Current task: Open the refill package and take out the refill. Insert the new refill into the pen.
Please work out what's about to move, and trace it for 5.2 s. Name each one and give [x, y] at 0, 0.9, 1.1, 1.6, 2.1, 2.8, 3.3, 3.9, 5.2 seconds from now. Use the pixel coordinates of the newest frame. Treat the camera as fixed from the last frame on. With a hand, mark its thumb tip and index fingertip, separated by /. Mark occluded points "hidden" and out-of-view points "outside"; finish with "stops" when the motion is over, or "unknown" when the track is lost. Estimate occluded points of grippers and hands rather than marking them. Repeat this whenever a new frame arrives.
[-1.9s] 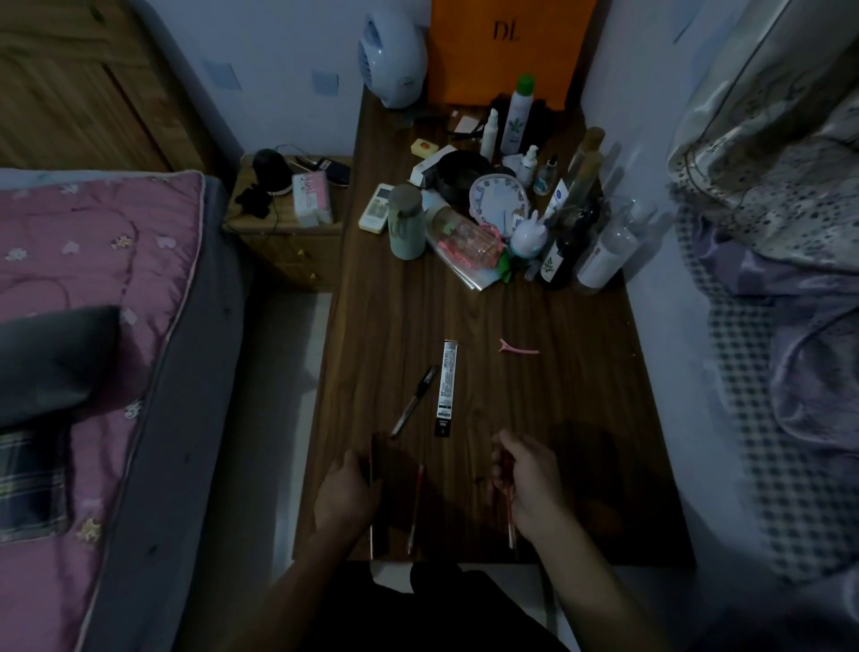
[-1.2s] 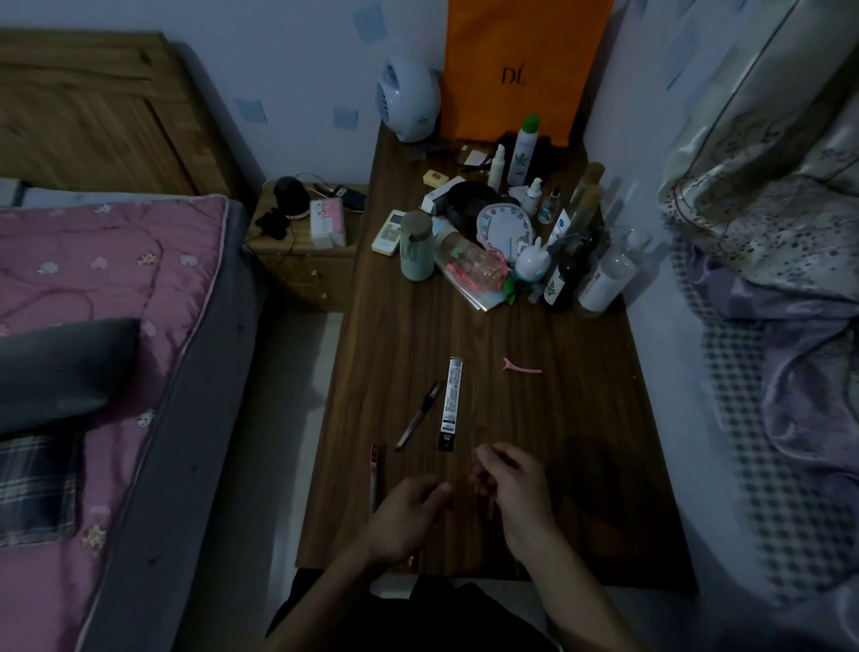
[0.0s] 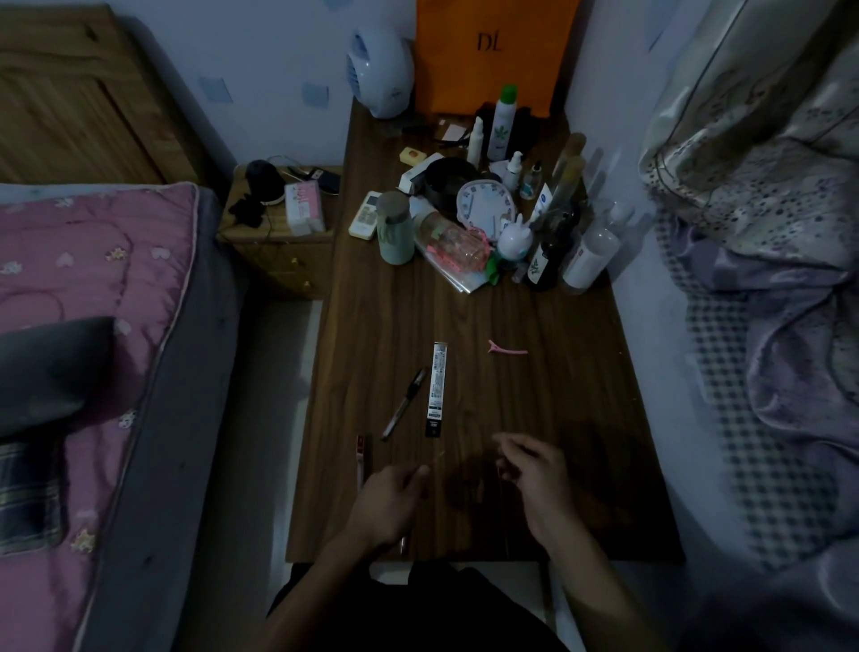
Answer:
red pen: [404, 543] [404, 543] [404, 543] [404, 543] [404, 543] [418, 471] [449, 465] [445, 514] [423, 471]
pale pen refill: [432, 461] [441, 466] [445, 468] [446, 471] [453, 466] [518, 446] [534, 401] [525, 399] [442, 436]
left hand: [425, 464]/[429, 490] [439, 469]/[440, 495] [443, 472]/[445, 500] [443, 481]/[458, 492] [453, 481]/[458, 493] [423, 487]/[416, 489] [460, 455]/[459, 467] [469, 466]/[459, 490] [432, 452]/[435, 470]
right hand: [502, 442]/[491, 438] [523, 496]/[518, 494] [522, 497]/[519, 493] [501, 464]/[493, 465] [460, 455]/[452, 458] [521, 414]/[502, 420] [557, 362]/[539, 368] [552, 353]/[530, 359] [477, 435]/[471, 434]

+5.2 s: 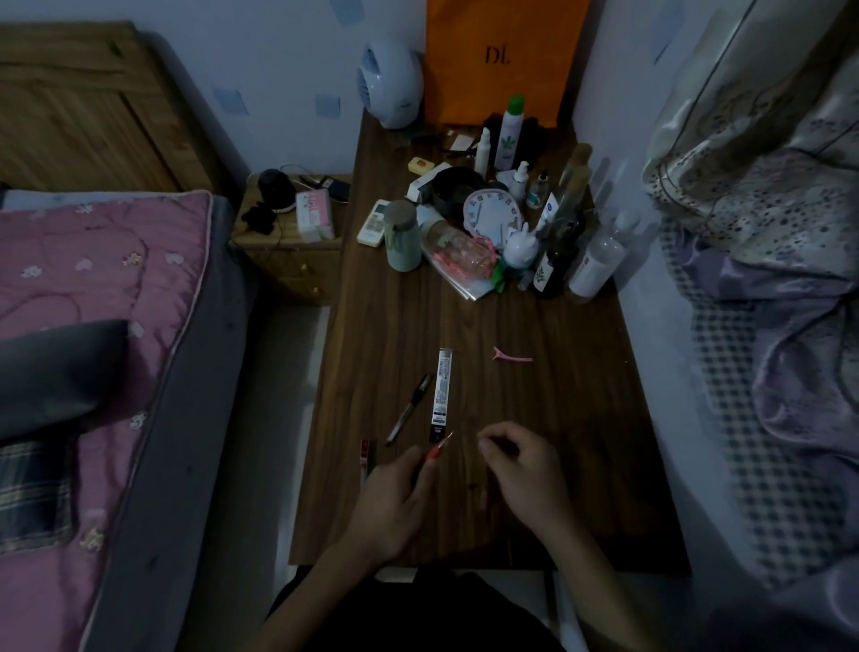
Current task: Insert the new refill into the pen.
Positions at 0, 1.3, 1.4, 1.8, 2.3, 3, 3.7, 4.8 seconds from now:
red pen: [421, 470] [404, 481] [406, 479] [413, 482] [406, 482] [410, 493] [410, 496] [417, 492]
pale pen refill: [444, 441] [423, 454] [427, 452] [439, 453] hidden hidden hidden hidden
left hand: [435, 456]/[438, 475] [417, 470]/[421, 495] [418, 470]/[421, 496] [428, 470]/[427, 503] [421, 469]/[424, 504] [427, 485]/[416, 515] [427, 485]/[415, 518] [434, 486]/[428, 519]
right hand: [480, 441]/[474, 439] [456, 459]/[451, 464] [458, 446]/[452, 450] [451, 437]/[443, 433] [434, 450]/[424, 448] [432, 467]/[426, 457] [419, 473]/[428, 474] [436, 469]/[427, 460]

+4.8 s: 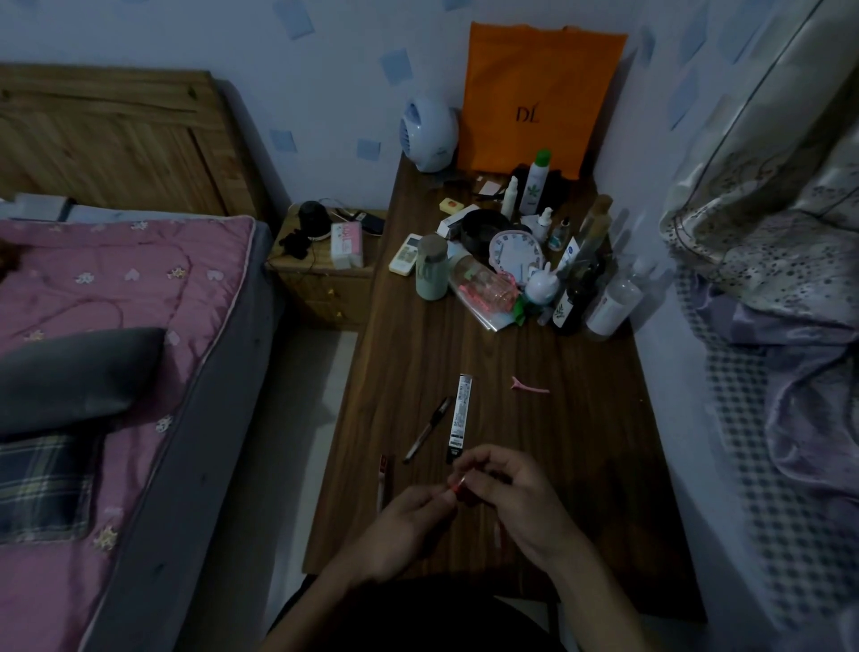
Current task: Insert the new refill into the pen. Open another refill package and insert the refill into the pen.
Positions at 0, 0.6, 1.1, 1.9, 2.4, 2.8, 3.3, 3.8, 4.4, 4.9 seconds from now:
red pen: [443, 495] [458, 501] [441, 511] [429, 510] [448, 494] [446, 493] [449, 497] [453, 498] [451, 506] [436, 495]
clear red pen cap: [498, 534] [498, 534] [498, 534] [490, 506] [487, 451] [488, 449] [468, 482] [465, 490] [462, 498] [444, 475]
left hand: [458, 492]/[451, 522] [469, 495]/[470, 524] [450, 504]/[444, 538] [440, 505]/[433, 535] [457, 485]/[460, 506] [457, 485]/[453, 510] [460, 492]/[461, 516] [459, 497]/[446, 533] [454, 507]/[445, 533] [444, 495]/[438, 504]
right hand: [460, 476]/[452, 468] [473, 478]/[472, 482] [509, 514]/[508, 517] [483, 510]/[479, 509] [487, 454]/[485, 429] [483, 453]/[485, 437] [477, 456]/[462, 470] [468, 461]/[459, 491] [461, 473]/[454, 498] [542, 532]/[540, 533]

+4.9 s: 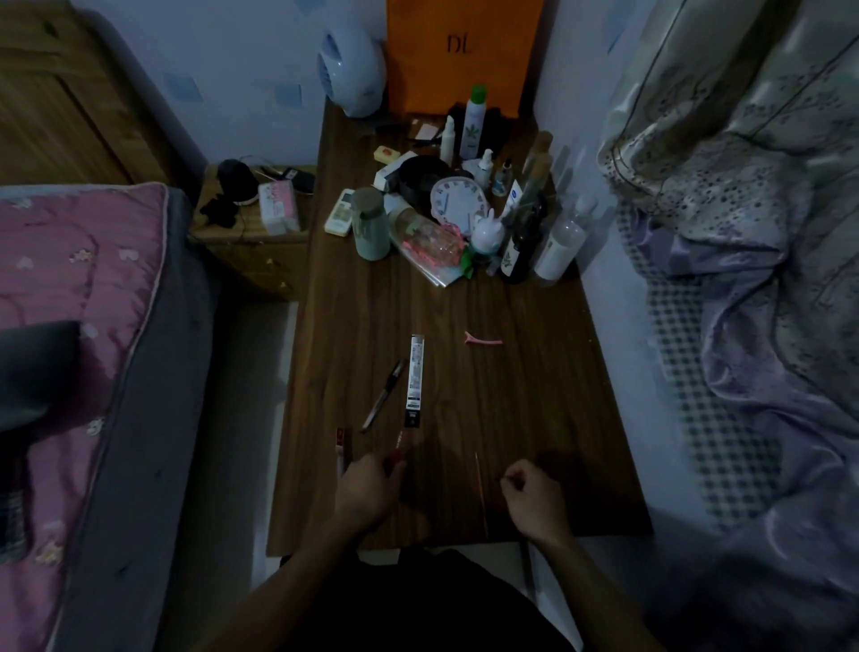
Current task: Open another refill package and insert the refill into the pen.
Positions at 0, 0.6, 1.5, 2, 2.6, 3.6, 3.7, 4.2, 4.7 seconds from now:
red pen: [395, 461] [400, 463] [387, 498] stops
red ink refill: [481, 492] [481, 492] [481, 492] [481, 489] [476, 446] [446, 413] [443, 413] [418, 424] [396, 432]
left hand: [404, 460]/[399, 469] [408, 475]/[396, 451] [468, 491]/[451, 475] [485, 489]/[471, 493] [480, 440]/[474, 457] [449, 408]/[446, 434] [445, 408]/[441, 433] [420, 423]/[421, 452] [399, 432]/[409, 458]
right hand: [503, 480]/[501, 480] [499, 481]/[500, 472] [503, 472]/[503, 478] [525, 472]/[517, 466] [518, 424]/[516, 415] [462, 400]/[455, 391] [455, 398]/[450, 390] [428, 411]/[424, 402] [404, 423]/[400, 413]

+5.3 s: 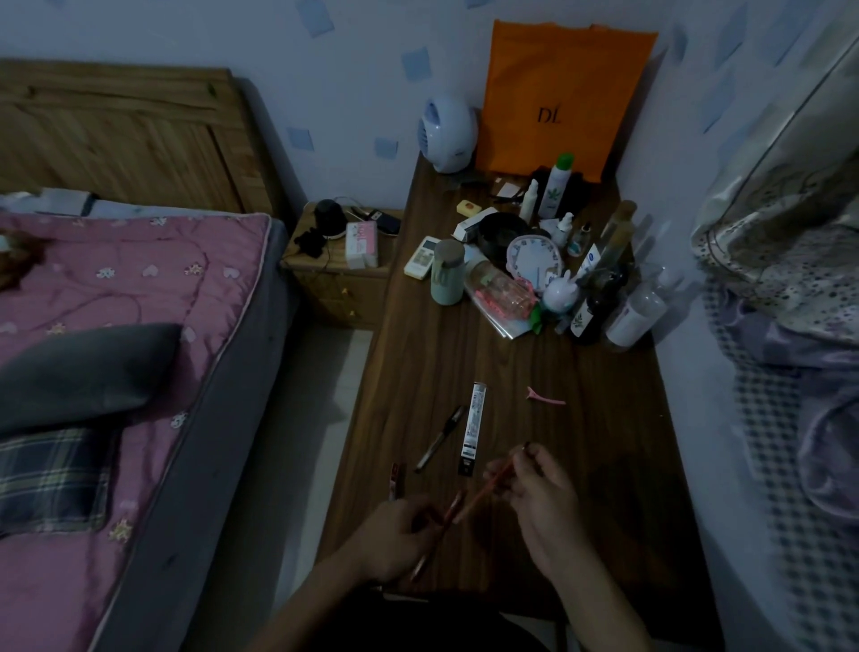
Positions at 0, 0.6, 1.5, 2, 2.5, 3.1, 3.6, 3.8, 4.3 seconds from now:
red and white refill package: [395, 487] [392, 550] [443, 496] [435, 515] [433, 515] [443, 520] [445, 526] stops
red ink refill: [489, 488] [529, 493] [510, 461] [526, 459] [524, 454] [537, 435] [543, 437] [546, 432] [542, 439]
left hand: [439, 524]/[442, 523] [379, 556]/[386, 539] [459, 495]/[455, 497] [458, 462]/[471, 503] [466, 458]/[467, 493] [476, 455]/[468, 512] [488, 474]/[489, 508] [494, 478]/[495, 512] [492, 494]/[482, 511]
right hand: [515, 455]/[502, 453] [524, 460]/[510, 453] [531, 434]/[521, 428] [545, 427]/[537, 423] [543, 424]/[533, 416] [566, 414]/[559, 405] [577, 411]/[564, 402] [577, 405]/[571, 396] [572, 413]/[563, 402]

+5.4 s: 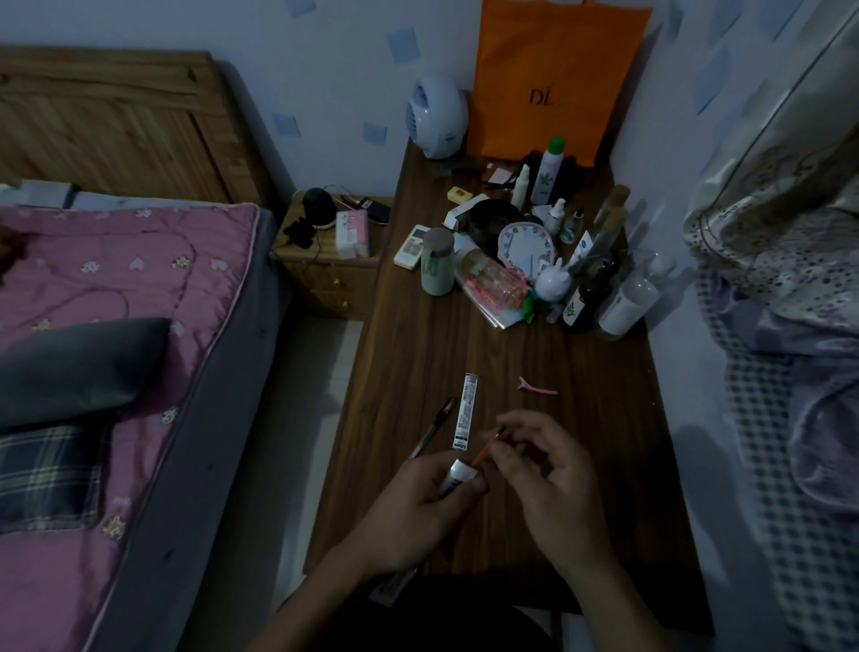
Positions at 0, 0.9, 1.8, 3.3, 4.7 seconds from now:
red and white refill package: [427, 524] [439, 507] [439, 504] [443, 503] [480, 520]
left hand: [485, 477]/[473, 496] [483, 483]/[483, 493] [471, 464]/[482, 484] [461, 463]/[466, 477] [410, 503]/[413, 508]
right hand: [492, 443]/[493, 415] [498, 442]/[506, 408] [486, 442]/[475, 440] [475, 455]/[473, 441] [497, 489]/[499, 483]

